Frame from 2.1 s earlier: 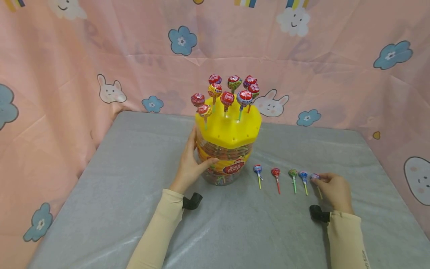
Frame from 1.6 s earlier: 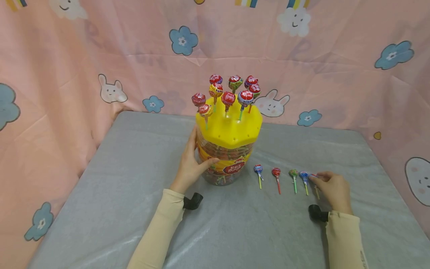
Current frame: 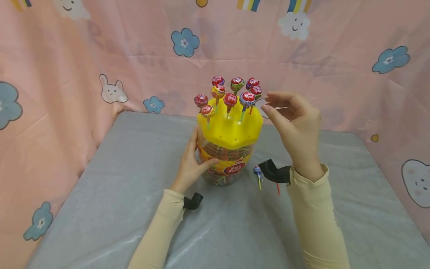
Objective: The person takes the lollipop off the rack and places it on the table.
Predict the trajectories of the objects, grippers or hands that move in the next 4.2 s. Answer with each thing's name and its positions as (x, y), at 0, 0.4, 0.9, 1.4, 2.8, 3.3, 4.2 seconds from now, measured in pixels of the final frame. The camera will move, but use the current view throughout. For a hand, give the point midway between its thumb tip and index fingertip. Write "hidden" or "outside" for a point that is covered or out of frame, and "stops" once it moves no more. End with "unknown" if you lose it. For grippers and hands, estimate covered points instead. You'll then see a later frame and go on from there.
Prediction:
green lollipop with orange stick: (257, 93) (257, 93) (258, 92) (270, 89) (335, 146) (340, 166) (321, 181)
right hand: (270, 102) (263, 95) (263, 94) (273, 91) (339, 145) (342, 165) (326, 179)

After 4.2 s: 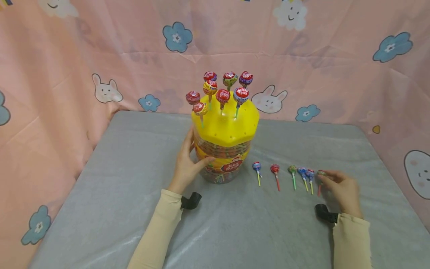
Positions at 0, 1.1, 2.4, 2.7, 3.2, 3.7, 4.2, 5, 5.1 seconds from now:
blue lollipop with green stick: (241, 96) (241, 96) (242, 97) (241, 96) (280, 91) (316, 107) (345, 136) (334, 170) (333, 173)
right hand: (326, 173) (323, 163) (248, 98) (245, 97) (282, 91) (319, 106) (347, 135) (336, 167) (337, 170)

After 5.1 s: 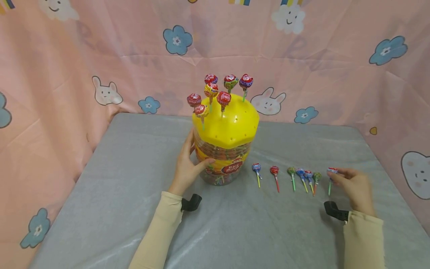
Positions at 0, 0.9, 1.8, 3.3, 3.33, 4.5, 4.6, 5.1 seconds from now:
blue lollipop with green stick: (332, 173) (327, 177) (323, 182) stops
purple lollipop with green stick: (246, 83) (246, 83) (246, 83) (245, 83) (245, 83) (277, 87) (283, 113) (271, 194)
right hand: (335, 171) (331, 177) (339, 172) (253, 88) (252, 88) (273, 101) (279, 124) (276, 201)

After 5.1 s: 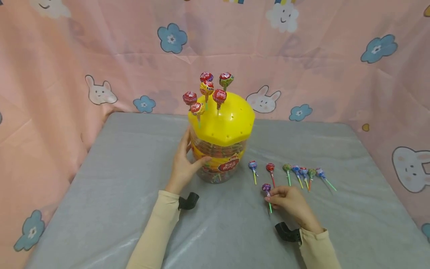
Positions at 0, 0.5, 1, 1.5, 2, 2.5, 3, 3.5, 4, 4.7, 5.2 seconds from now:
green lollipop with orange stick: (226, 80) (226, 80) (226, 80) (226, 80) (226, 80) (226, 80) (226, 81) (230, 75) (252, 79) (294, 136) (289, 170)
right hand: (272, 197) (269, 195) (273, 194) (271, 169) (262, 132) (248, 97) (233, 83) (233, 76) (255, 79) (296, 136) (291, 169)

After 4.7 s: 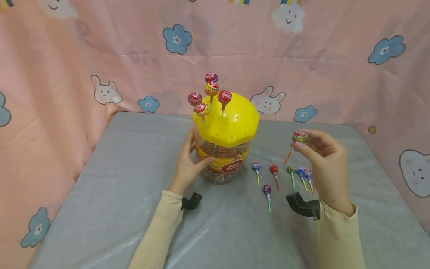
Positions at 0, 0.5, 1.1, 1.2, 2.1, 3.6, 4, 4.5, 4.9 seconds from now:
green lollipop with orange stick: (299, 137) (293, 172) (286, 186) (286, 186) (285, 190) stops
red lollipop with yellow stick: (224, 99) (224, 99) (224, 99) (224, 99) (224, 99) (225, 97) (225, 97) (246, 97) (284, 124)
right hand: (301, 138) (295, 170) (289, 186) (289, 187) (293, 181) (232, 99) (231, 98) (251, 99) (290, 124)

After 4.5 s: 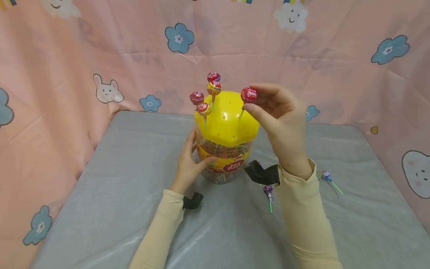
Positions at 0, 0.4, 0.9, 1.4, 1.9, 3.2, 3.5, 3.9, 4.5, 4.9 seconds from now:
red lollipop with yellow stick: (249, 96) (287, 123) (313, 151) (312, 174) (306, 187) (302, 190) (301, 191) stops
right hand: (253, 98) (292, 123) (317, 151) (314, 174) (307, 185) (306, 189) (308, 189) (301, 174) (259, 136) (220, 115)

